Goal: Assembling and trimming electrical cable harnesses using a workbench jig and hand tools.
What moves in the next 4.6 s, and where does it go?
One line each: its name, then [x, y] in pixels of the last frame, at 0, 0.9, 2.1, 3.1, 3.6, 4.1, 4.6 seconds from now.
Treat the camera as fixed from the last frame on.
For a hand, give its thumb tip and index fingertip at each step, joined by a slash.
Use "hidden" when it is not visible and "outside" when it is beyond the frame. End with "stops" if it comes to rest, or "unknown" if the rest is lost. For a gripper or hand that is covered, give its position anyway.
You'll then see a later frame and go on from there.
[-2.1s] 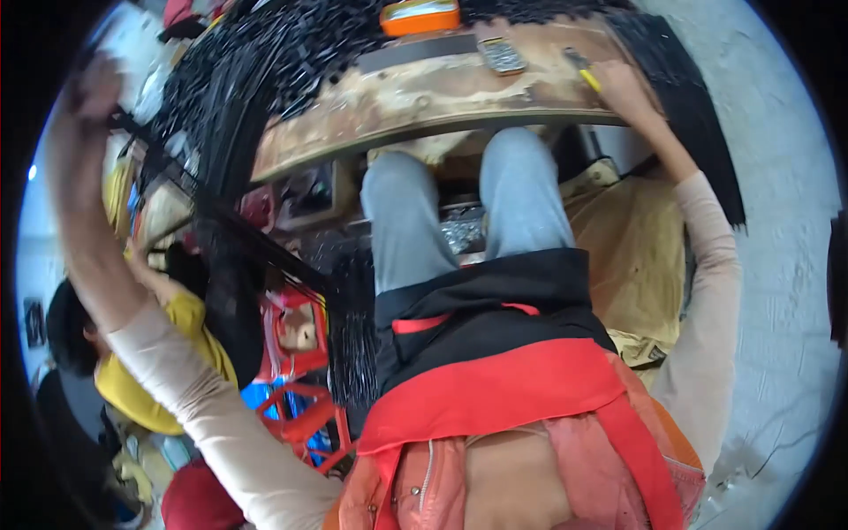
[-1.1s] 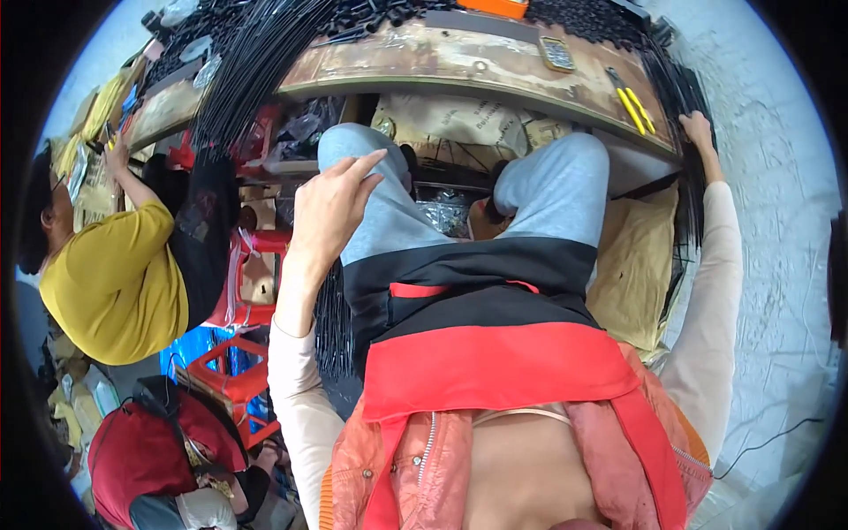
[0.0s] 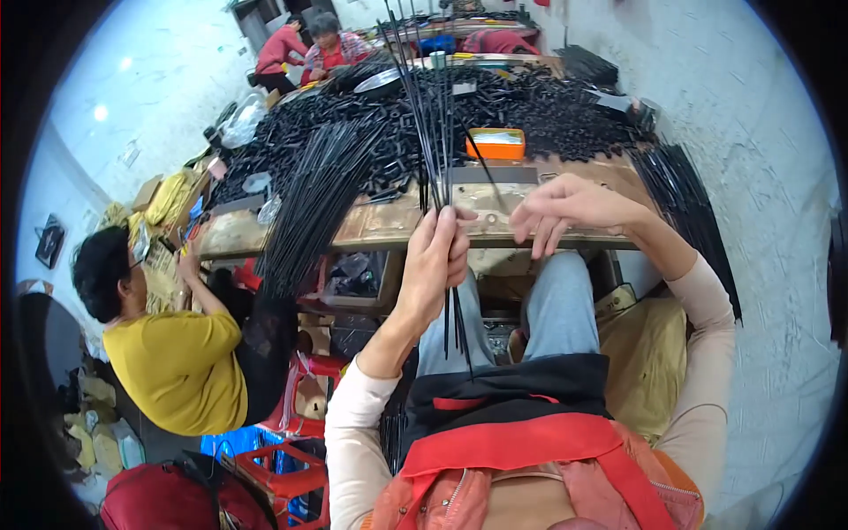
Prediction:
bundle of thin black ribs: [439, 219] [508, 225] [523, 189] [492, 211] [491, 216] [483, 209] [487, 203]
left hand: [454, 213]/[475, 219] [508, 185]/[535, 194] [527, 146]/[535, 143] [483, 199]/[511, 204] [463, 178]/[502, 191] [469, 219]/[473, 206] [475, 199]/[478, 186]
right hand: [527, 198]/[517, 221] [547, 84]/[522, 114] [563, 139]/[562, 159] [484, 136]/[454, 145] [487, 253]/[479, 243] [478, 239]/[471, 232] [485, 242]/[476, 234]

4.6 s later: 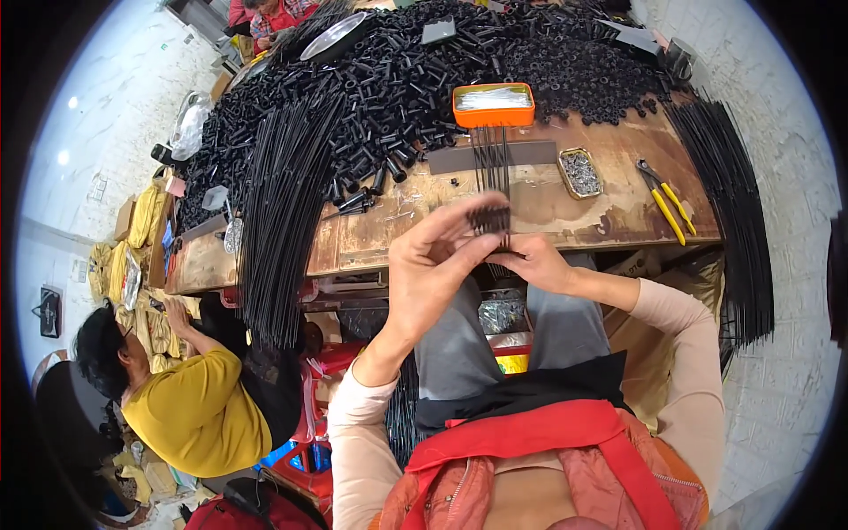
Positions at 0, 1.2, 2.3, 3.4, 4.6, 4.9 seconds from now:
bundle of thin black ribs: [493, 219] [522, 286] [509, 290] [445, 219] [430, 246] [432, 243]
left hand: [475, 236]/[479, 211] [543, 339]/[548, 337] [527, 343]/[539, 348] [453, 166]/[466, 149] [464, 187]/[471, 173] [464, 183]/[471, 170]
right hand: [493, 261]/[481, 250] [510, 191]/[506, 183] [537, 176]/[516, 165] [618, 210]/[621, 176] [657, 212]/[658, 171] [655, 210]/[657, 169]

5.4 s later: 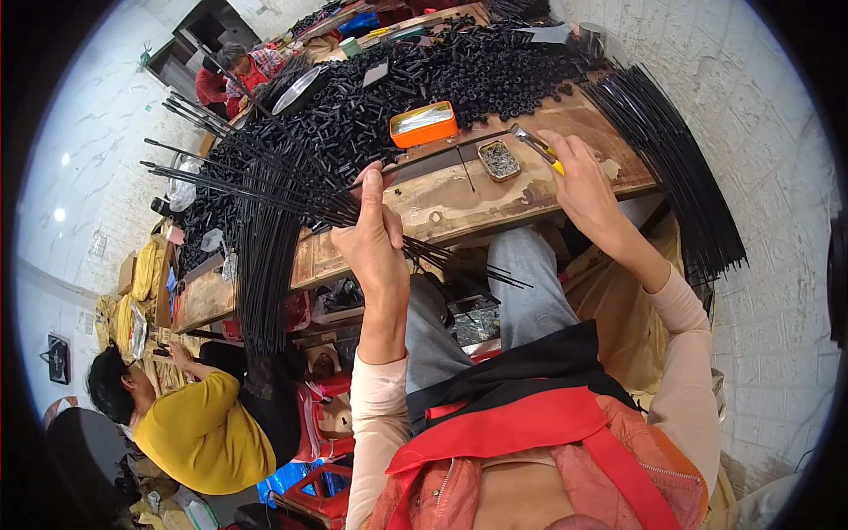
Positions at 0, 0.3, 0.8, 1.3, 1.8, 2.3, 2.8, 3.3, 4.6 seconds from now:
yellow-handled cutting pliers: [549, 156] [547, 156] [544, 156] [544, 168] [545, 187] [538, 175] [556, 158] [550, 182] [538, 165]
bundle of thin black ribs: [358, 220] [360, 224] [354, 227] [349, 229] [343, 233] [345, 240] [346, 240] [342, 236] [329, 254]

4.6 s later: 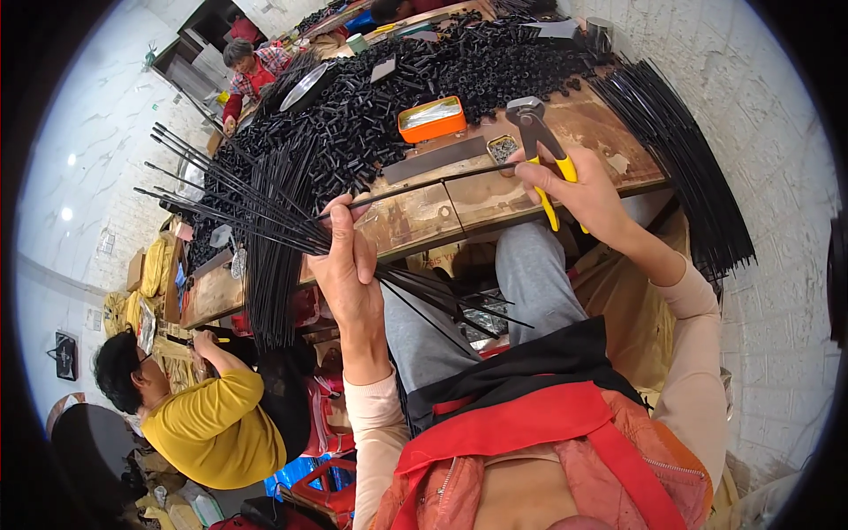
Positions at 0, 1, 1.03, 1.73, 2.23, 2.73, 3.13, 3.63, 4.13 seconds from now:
yellow-handled cutting pliers: [546, 159] [544, 172] [544, 174] [545, 170] [550, 168] [549, 170] [540, 175] [541, 225] [561, 163]
bundle of thin black ribs: [338, 248] [335, 250] [335, 250] [342, 250] [344, 262] [349, 268] [376, 267] [342, 272] [337, 280]
left hand: [331, 209]/[347, 196] [328, 215]/[341, 201] [328, 215]/[342, 201] [341, 216]/[352, 206] [342, 223]/[352, 211] [351, 228]/[358, 216] [397, 227]/[399, 217] [337, 236]/[348, 225] [330, 250]/[345, 236]
right hand: [523, 171]/[513, 166] [533, 174]/[526, 152] [535, 176]/[527, 150] [562, 173]/[535, 128] [572, 171]/[544, 128] [562, 169]/[543, 136] [539, 182]/[540, 173] [518, 221]/[517, 237] [548, 170]/[549, 169]

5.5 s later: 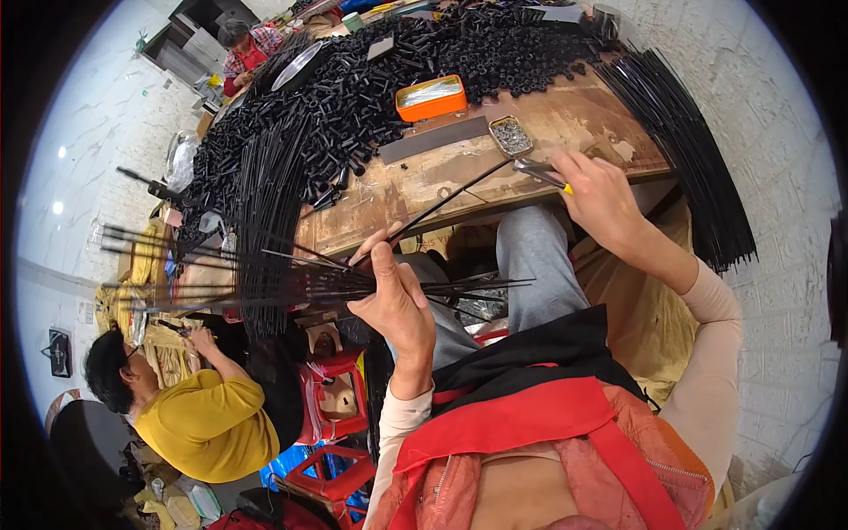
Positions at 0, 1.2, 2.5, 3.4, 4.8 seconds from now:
yellow-handled cutting pliers: [554, 179] [565, 129] [604, 145] stops
bundle of thin black ribs: [364, 285] [326, 289] [343, 330] [394, 234] [431, 173]
left hand: [376, 249]/[381, 235] [305, 258]/[326, 243] [344, 306]/[355, 282] [384, 210]/[418, 207] [433, 152]/[455, 143]
right hand: [562, 181]/[557, 167] [556, 132]/[557, 118] [449, 156]/[423, 150] [516, 63]/[502, 61] [395, 72]/[374, 90]

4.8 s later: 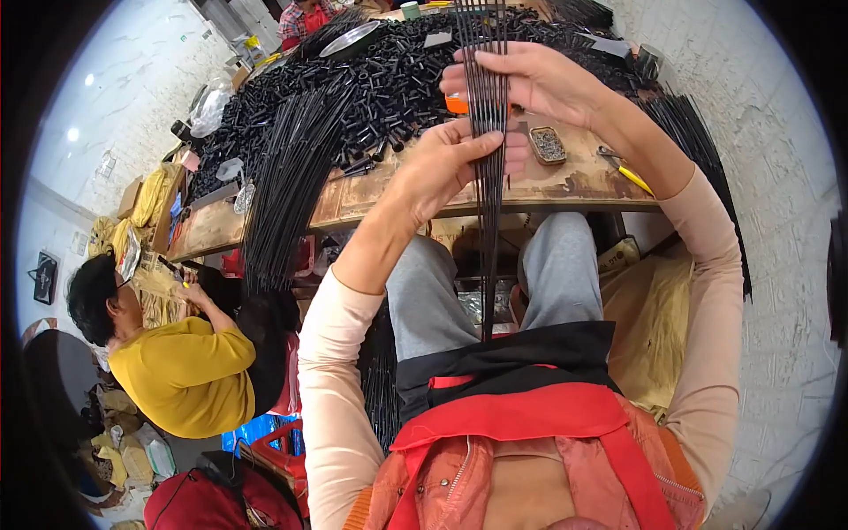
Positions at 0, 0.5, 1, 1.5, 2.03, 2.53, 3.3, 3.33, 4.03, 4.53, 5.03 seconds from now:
bundle of thin black ribs: [489, 152] [488, 147] [468, 178] [466, 166] [469, 160] [465, 152] [469, 134] [468, 134] [470, 148] [469, 155] [466, 155]
thin silver wire: hidden hidden hidden hidden hidden hidden hidden hidden [493, 101] [483, 124] [478, 124]
left hand: [496, 134]/[513, 133] [451, 111]/[503, 122] [430, 135]/[442, 133] [451, 167]/[456, 151] [472, 185]/[478, 169] [489, 188]/[501, 159] [487, 158]/[491, 136] [487, 159]/[491, 137] [476, 145]/[480, 128] [470, 137]/[477, 126] [467, 137]/[473, 128]
right hand: [482, 57]/[454, 68] [471, 92]/[452, 96] [463, 214]/[455, 214] [465, 214]/[455, 204] [470, 180]/[448, 164] [477, 92]/[476, 89] [482, 91]/[481, 89] [480, 94]/[480, 92] [518, 114]/[502, 96] [534, 161]/[487, 120] [533, 147]/[483, 118]

